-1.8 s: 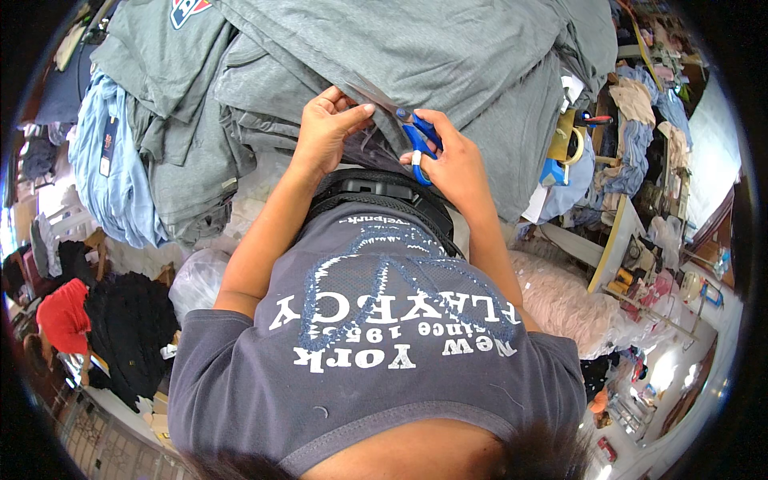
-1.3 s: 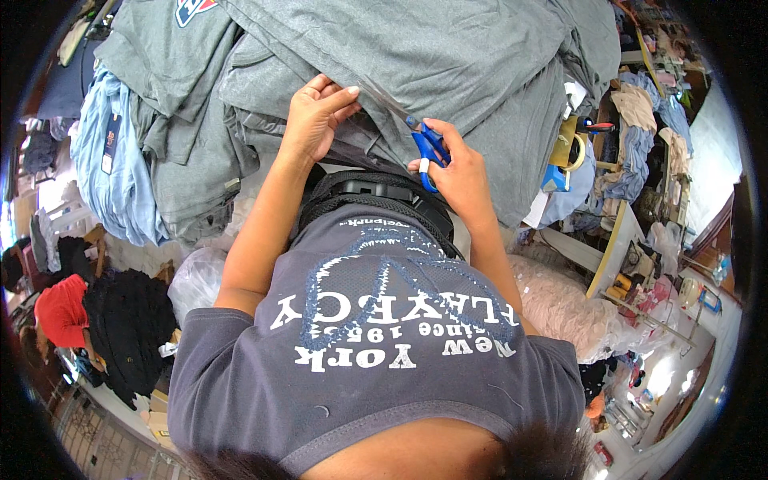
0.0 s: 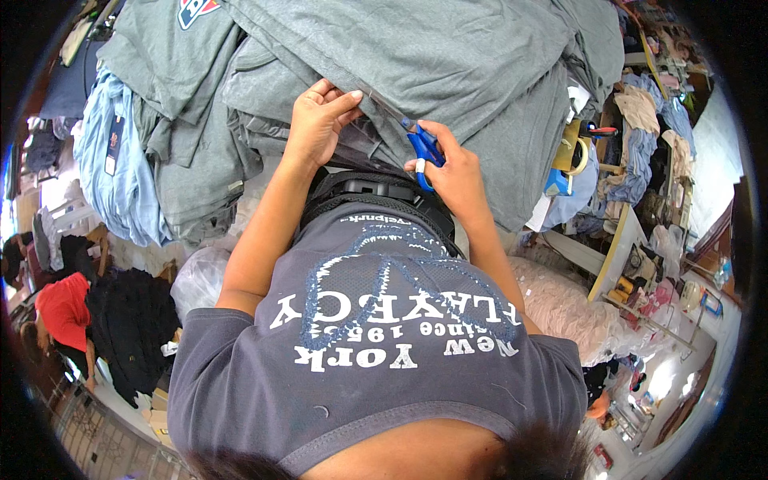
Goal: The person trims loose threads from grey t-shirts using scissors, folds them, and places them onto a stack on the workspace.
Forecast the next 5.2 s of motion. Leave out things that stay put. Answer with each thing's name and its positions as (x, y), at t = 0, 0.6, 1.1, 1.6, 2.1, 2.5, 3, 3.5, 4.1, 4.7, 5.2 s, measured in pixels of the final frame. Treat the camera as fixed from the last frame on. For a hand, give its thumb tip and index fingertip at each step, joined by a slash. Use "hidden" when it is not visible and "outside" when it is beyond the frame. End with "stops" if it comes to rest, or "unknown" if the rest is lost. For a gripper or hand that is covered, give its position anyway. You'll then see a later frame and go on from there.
blue-handled scissors: (412, 127) (405, 118) (391, 102) (400, 102) (387, 94) (386, 90) (383, 91) (370, 71) (368, 69) (356, 60) (379, 71)
grey Dickies t-shirt: (414, 46) (412, 43) (415, 38) (416, 35) (414, 30) (412, 28) (409, 24) (413, 18) (410, 13) stops
left hand: (360, 93)/(357, 78) (354, 86)/(353, 72) (349, 80)/(346, 69) (338, 71)/(338, 63) (340, 72)/(339, 60) (343, 73)/(342, 61) (327, 57)/(324, 48) (330, 55)/(325, 43) (317, 45)/(311, 33) (321, 49)/(314, 34) (319, 52)/(314, 36)
right hand: (410, 166)/(428, 127) (407, 156)/(421, 119) (392, 142)/(410, 101) (398, 141)/(419, 104) (389, 134)/(407, 93) (387, 129)/(406, 90) (386, 127)/(405, 91) (371, 110)/(391, 73) (366, 108)/(388, 70) (356, 99)/(377, 62) (372, 115)/(395, 78)

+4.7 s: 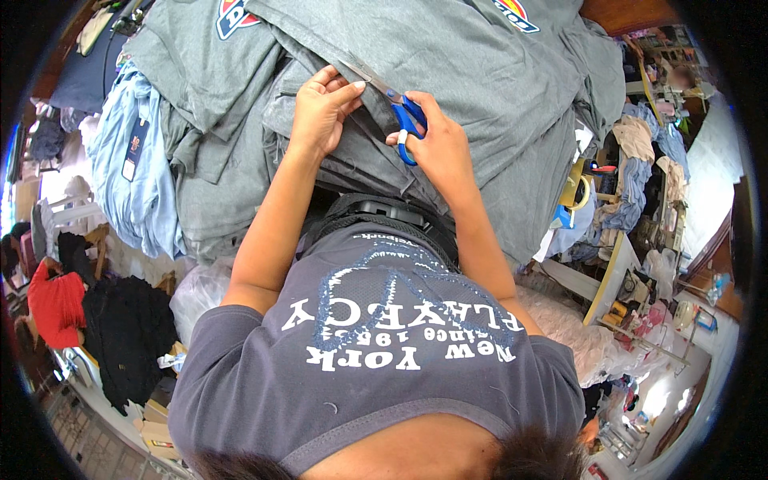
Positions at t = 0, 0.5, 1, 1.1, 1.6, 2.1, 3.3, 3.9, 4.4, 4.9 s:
blue-handled scissors: (396, 98) (414, 111) (478, 193) (502, 216) (547, 243) (580, 243) (513, 124) (492, 116) (468, 109) (448, 190)
grey Dickies t-shirt: (442, 54) (445, 55) (444, 70) (447, 82) (445, 102) (457, 114) (455, 93) (437, 74) (410, 64) (412, 69)
left hand: (363, 84)/(355, 67) (360, 85)/(354, 68) (346, 77)/(343, 65) (339, 80)/(336, 66) (299, 109)/(277, 75) (263, 92)/(262, 40) (402, 112)/(404, 105) (461, 176)/(447, 172) (392, 138)/(396, 139) (397, 140)/(393, 110)
right hand: (393, 136)/(414, 103) (406, 152)/(428, 118) (490, 216)/(493, 193) (511, 238)/(516, 213) (543, 265)/(553, 241) (566, 252)/(581, 227) (510, 152)/(526, 132) outside (456, 145)/(474, 117) (440, 222)/(464, 197)

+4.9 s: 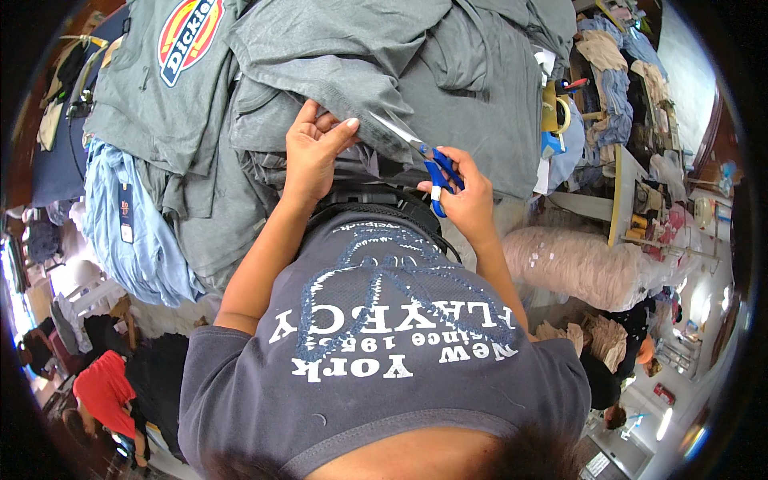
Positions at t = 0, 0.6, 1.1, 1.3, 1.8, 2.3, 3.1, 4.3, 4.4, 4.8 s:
blue-handled scissors: (425, 151) (421, 143) (423, 151) (420, 144) (412, 140) (399, 126) (397, 124) (381, 113) (383, 116) (523, 166)
left hand: (357, 120)/(345, 94) (378, 129)/(374, 118) (362, 117)/(355, 102) (364, 120)/(353, 98) (360, 118)/(350, 98) (352, 113)/(344, 91) (344, 103)/(338, 85) (334, 98)/(330, 83) (334, 99)/(331, 85) (299, 84)/(303, 82)
right hand: (428, 184)/(443, 153) (430, 177)/(444, 142) (433, 184)/(443, 154) (424, 179)/(440, 145) (418, 173)/(431, 142) (407, 164)/(423, 129) (405, 158)/(417, 126) (387, 148)/(402, 117) (389, 151)/(404, 120) (532, 198)/(535, 165)

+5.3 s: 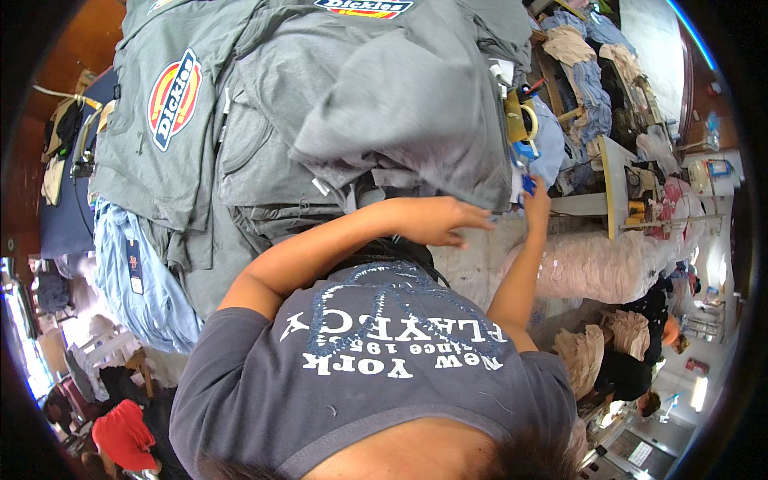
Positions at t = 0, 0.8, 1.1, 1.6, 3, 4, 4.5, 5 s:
grey Dickies t-shirt: (402, 102) (391, 103) (386, 102) (370, 115) (371, 144) (402, 183) (413, 185) (364, 154)
left hand: (465, 246)/(491, 230) (303, 130)/(308, 117) (277, 111)/(281, 99) (364, 257)/(388, 245) (337, 155)/(329, 113) (288, 108)/(341, 109) (285, 151)/(290, 131) (240, 54)/(244, 39)
right hand: (526, 193)/(533, 176) (453, 204)/(458, 182) (478, 205)/(478, 191) (381, 238)/(371, 224) (430, 160)/(422, 147) (522, 99)/(502, 72) (651, 116)/(650, 95) (500, 36)/(494, 41)

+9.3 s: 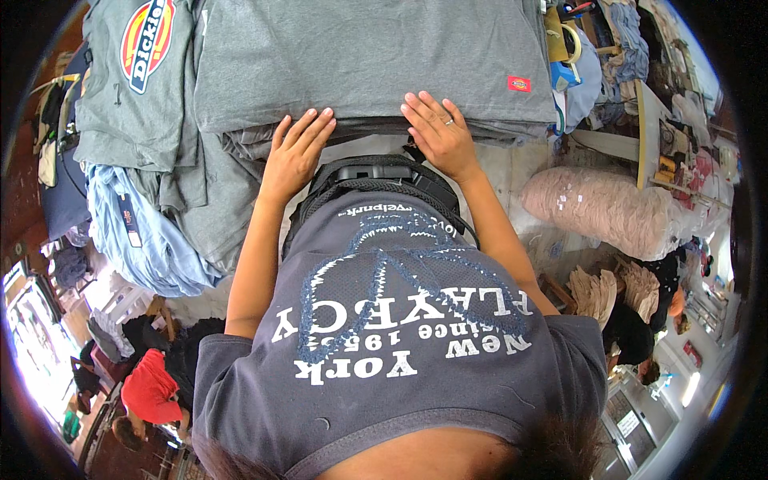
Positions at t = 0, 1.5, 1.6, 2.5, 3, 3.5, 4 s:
grey Dickies t-shirt: (372, 54) (393, 31) (384, 22) (385, 27) (381, 20) (382, 42) (390, 69)
left hand: (320, 145)/(334, 120) (196, 70)/(188, 65) (211, 36)/(201, 41) (198, 34)/(195, 42) (200, 13)/(189, 9) (246, 172)/(241, 163) (252, 154)/(245, 153)
right hand: (418, 130)/(407, 110) (567, 88)/(561, 84) (533, 41)/(536, 39) (538, 117)/(540, 89) (523, 52)/(529, 39) (505, 179)/(500, 166) (508, 162)/(509, 156)

